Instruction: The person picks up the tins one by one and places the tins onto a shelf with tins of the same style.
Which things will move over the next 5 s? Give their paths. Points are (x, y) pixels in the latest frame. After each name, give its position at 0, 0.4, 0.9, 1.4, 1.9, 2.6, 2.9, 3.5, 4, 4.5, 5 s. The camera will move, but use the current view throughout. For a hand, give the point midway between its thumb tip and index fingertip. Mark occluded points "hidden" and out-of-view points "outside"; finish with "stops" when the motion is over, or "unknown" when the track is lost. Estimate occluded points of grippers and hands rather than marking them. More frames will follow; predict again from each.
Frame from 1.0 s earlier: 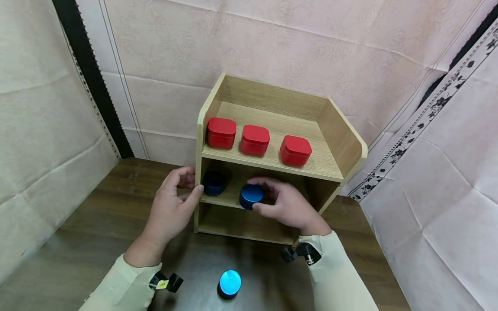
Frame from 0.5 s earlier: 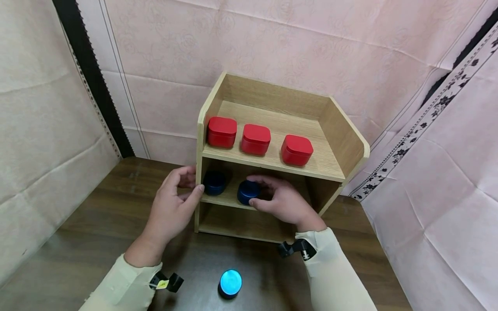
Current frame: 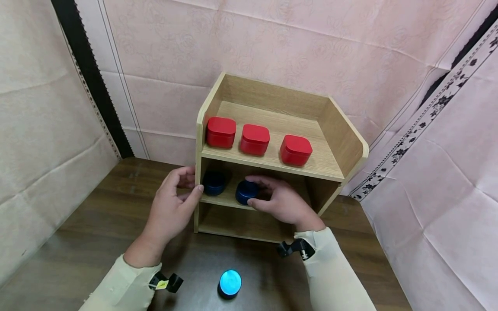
round blue tin: (230, 284) (230, 284) (230, 284) (230, 284) (230, 284) (230, 284) (230, 284) (230, 284) (230, 284) (231, 282) (233, 273)
right hand: (246, 191) (246, 191) (248, 189) (256, 202) (248, 233) (231, 265) (228, 272) (226, 283) (226, 285) (227, 282) (229, 274)

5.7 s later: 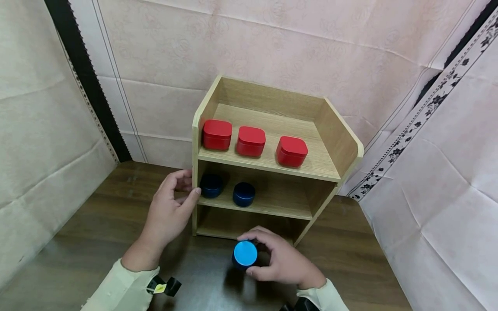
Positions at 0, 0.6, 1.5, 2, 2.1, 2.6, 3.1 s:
round blue tin: (245, 255) (264, 225) (273, 194) (271, 195) stops
right hand: (240, 255) (260, 224) (269, 192) stops

